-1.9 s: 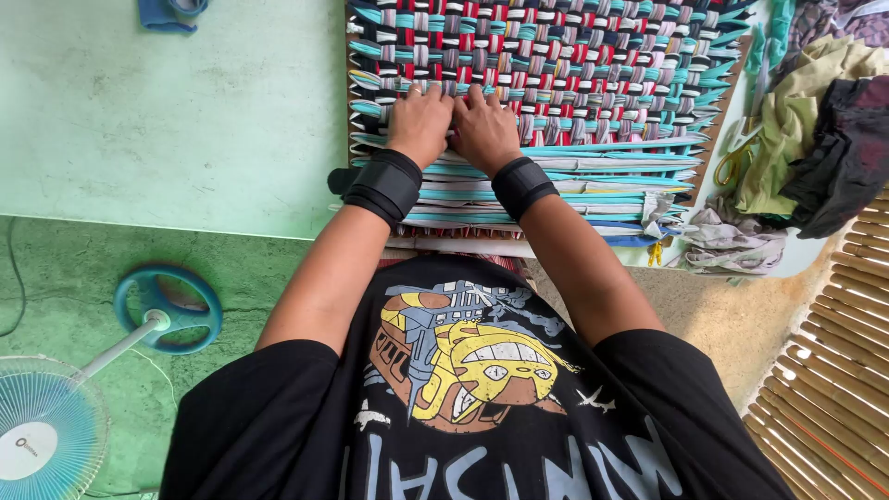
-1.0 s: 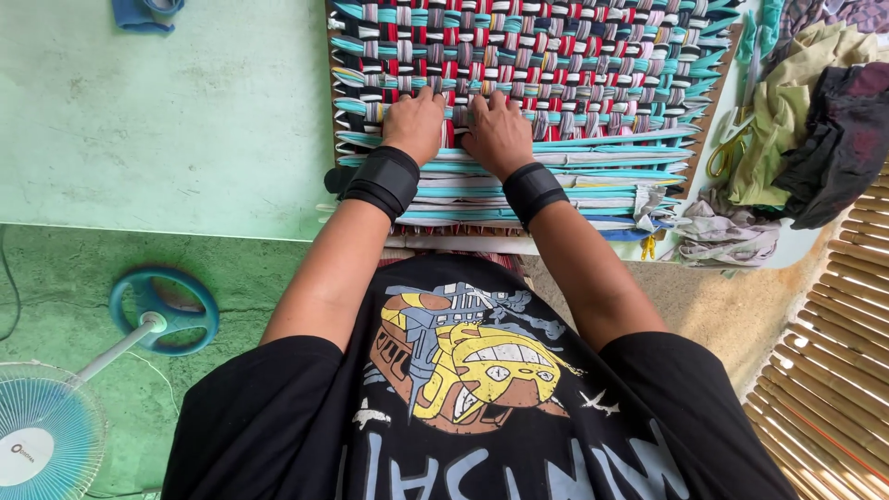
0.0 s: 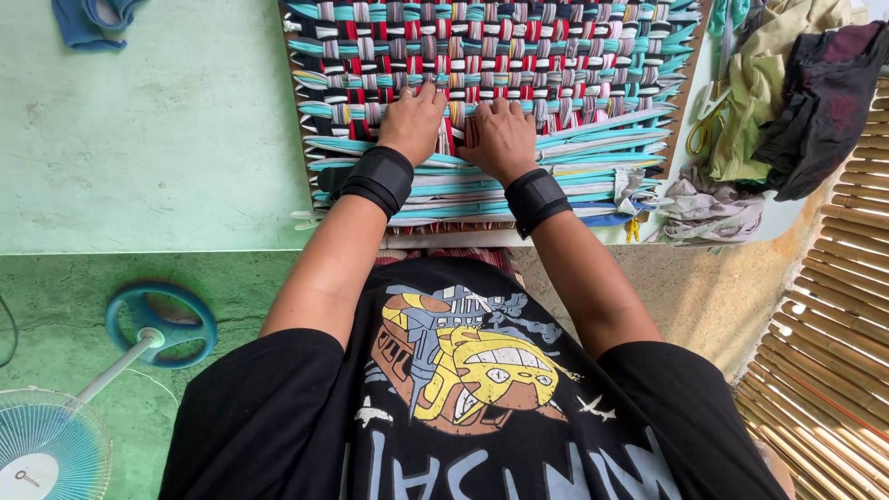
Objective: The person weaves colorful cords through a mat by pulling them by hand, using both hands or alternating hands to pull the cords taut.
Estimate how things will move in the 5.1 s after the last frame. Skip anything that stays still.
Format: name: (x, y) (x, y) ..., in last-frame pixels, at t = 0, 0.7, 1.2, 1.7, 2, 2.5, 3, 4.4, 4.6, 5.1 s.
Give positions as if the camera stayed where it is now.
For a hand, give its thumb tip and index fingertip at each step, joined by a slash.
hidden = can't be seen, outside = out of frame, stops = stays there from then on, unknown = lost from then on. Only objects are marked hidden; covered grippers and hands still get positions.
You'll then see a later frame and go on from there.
left hand: (428, 119)/(434, 101) (454, 124)/(458, 101) (455, 129)/(453, 99) (474, 130)/(480, 102) (474, 126)/(479, 101) (475, 129)/(476, 98) (484, 132)/(479, 101) (512, 121)/(522, 112) (510, 123)/(518, 110) (513, 122)/(520, 100)
right hand: (463, 151)/(482, 115) (462, 140)/(478, 141) (483, 152)/(505, 116) (478, 131)/(501, 118) (487, 123)/(500, 116) (503, 141)/(517, 124) (508, 125)/(516, 106) (522, 133)/(542, 130) (525, 142)/(543, 140) (541, 138)/(560, 128)

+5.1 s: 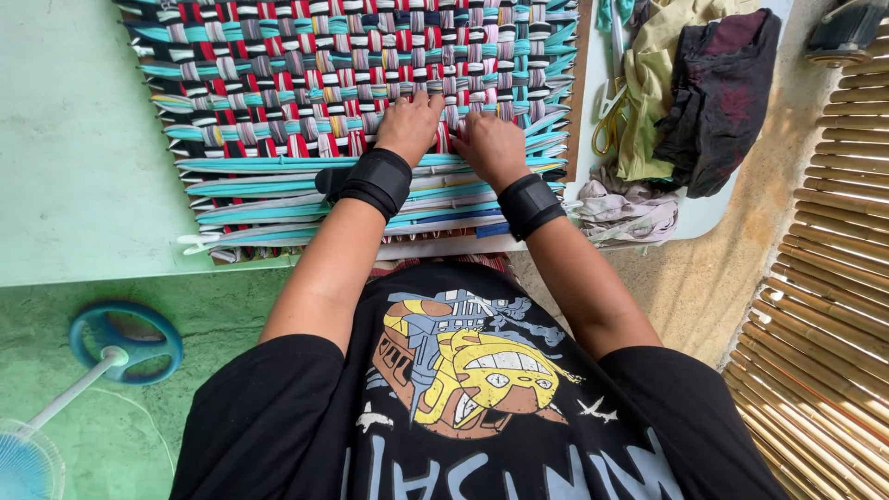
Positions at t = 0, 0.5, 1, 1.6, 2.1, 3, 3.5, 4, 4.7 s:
left hand: (429, 128)/(431, 106) (446, 145)/(440, 111) (451, 132)/(452, 105) (453, 135)/(455, 108) (468, 134)/(475, 107) (460, 124)/(465, 103) (486, 128)/(492, 95) (492, 109)/(490, 92) (518, 121)/(511, 82)
right hand: (455, 143)/(472, 132) (469, 133)/(478, 119) (461, 145)/(472, 148) (484, 138)/(498, 119) (482, 148)/(499, 150) (505, 120)/(513, 115) (499, 138)/(526, 133) (528, 135)/(535, 128) (538, 115)/(563, 95)

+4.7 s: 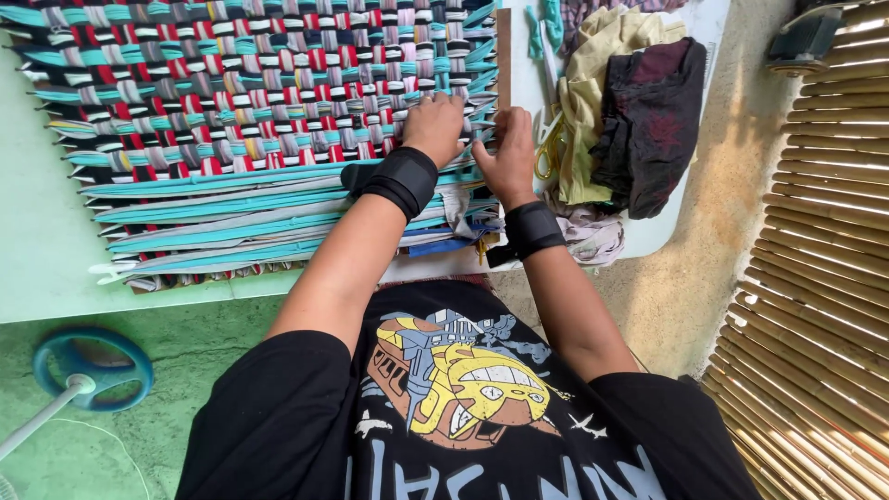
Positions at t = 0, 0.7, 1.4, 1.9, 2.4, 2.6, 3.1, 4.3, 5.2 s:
turquoise and gray fabric cord loop: (289, 174) (289, 174) (289, 174) (255, 189) (233, 201) (201, 213) (191, 210) (158, 260) (471, 196)
left hand: (461, 146)/(451, 108) (444, 143)/(436, 118) (231, 181)/(217, 163) (144, 187)/(147, 187) (149, 188)/(154, 192) (149, 187)/(152, 190) (155, 188)/(153, 190) (297, 191)/(300, 126) (462, 189)/(473, 157)
right hand: (476, 141)/(497, 121) (496, 133)/(505, 120) (433, 163)/(436, 144) (441, 159)/(450, 155) (244, 214)/(235, 186) (198, 227)/(173, 195) (181, 210)/(145, 180) (196, 234)/(218, 248) (515, 115)/(504, 132)

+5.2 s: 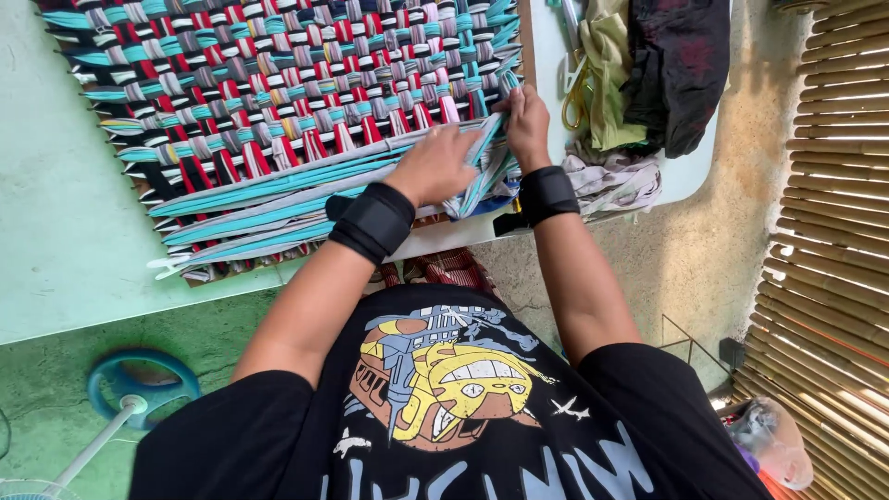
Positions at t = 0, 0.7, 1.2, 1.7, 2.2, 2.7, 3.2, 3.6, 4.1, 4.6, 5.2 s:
turquoise and gray fabric cord loop: (479, 174) (498, 162) (492, 173) (477, 184) (476, 185) (474, 172) (379, 107) (321, 117) (305, 111) (295, 120) (344, 81)
left hand: (469, 168)/(477, 133) (484, 99)/(478, 103) (485, 114)/(478, 110) (485, 127)/(479, 125) (482, 120)/(471, 127) (450, 100)/(443, 102) (239, 90)/(239, 87) (135, 113)/(133, 108) (122, 95)/(134, 99) (89, 119)/(85, 114) (405, 52)/(417, 47)
right hand: (516, 86)/(507, 105) (531, 90)/(522, 94) (502, 103)/(505, 99) (503, 122)/(505, 126) (494, 113)/(496, 124) (488, 129)/(498, 113) (471, 132)/(498, 87) (481, 136)/(507, 109) (486, 132)/(496, 117) (495, 126)/(500, 119) (486, 121)/(492, 119)

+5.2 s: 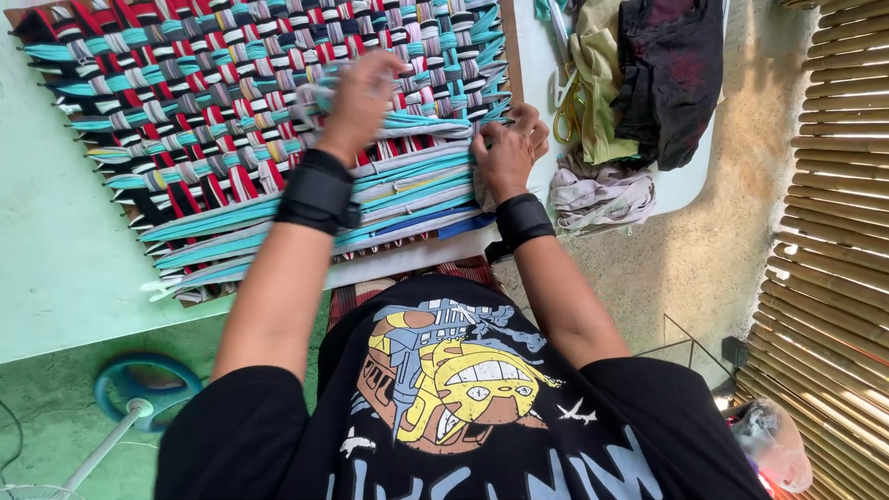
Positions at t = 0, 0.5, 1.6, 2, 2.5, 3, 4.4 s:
turquoise and gray fabric cord loop: (333, 104) (370, 107) stops
gray and turquoise fabric cord loop: (361, 171) (361, 171) (361, 171) (361, 171) (361, 171) (361, 171) (309, 191)
left hand: (392, 74)/(403, 70) (447, 129)/(444, 115) (446, 140)/(449, 131) (467, 121)/(455, 125) (451, 147)/(445, 137) (452, 152)/(450, 136) (129, 222)/(114, 225)
right hand: (476, 137)/(482, 135) (476, 143)/(476, 131) (482, 137)/(490, 122) (484, 140)/(482, 127) (488, 142)/(498, 119) stops

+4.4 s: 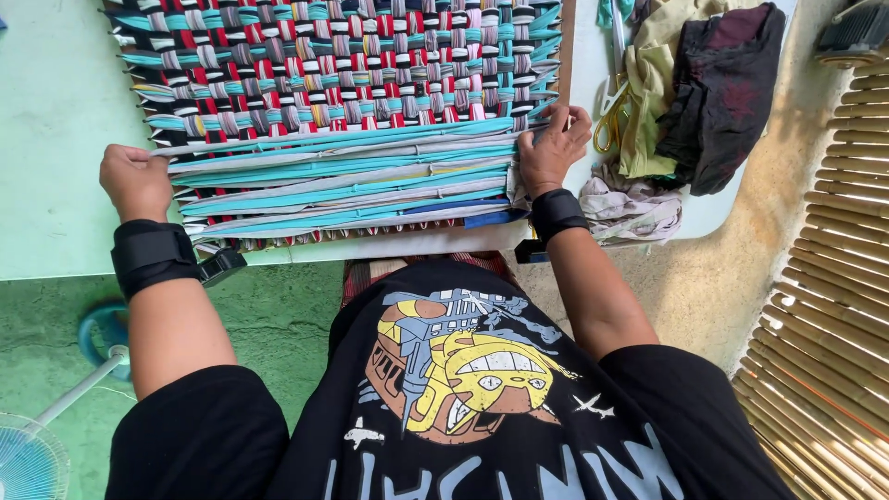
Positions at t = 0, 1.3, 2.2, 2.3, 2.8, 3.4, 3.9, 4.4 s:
gray and turquoise fabric cord loop: (354, 150) (476, 143) (504, 161) stops
left hand: (161, 155)/(146, 156) (400, 109)/(408, 105) (475, 104)/(470, 105) (473, 111)/(468, 112) (473, 129)/(465, 131) (475, 136)/(476, 132) (470, 132)/(471, 131) (473, 136)/(477, 121)
right hand: (530, 136)/(549, 113) (514, 115)/(510, 130) (502, 105)/(502, 100) (494, 112)/(496, 111) (486, 121)/(491, 125) (481, 120)/(485, 121) (493, 120)/(495, 130) (488, 120)/(493, 122)

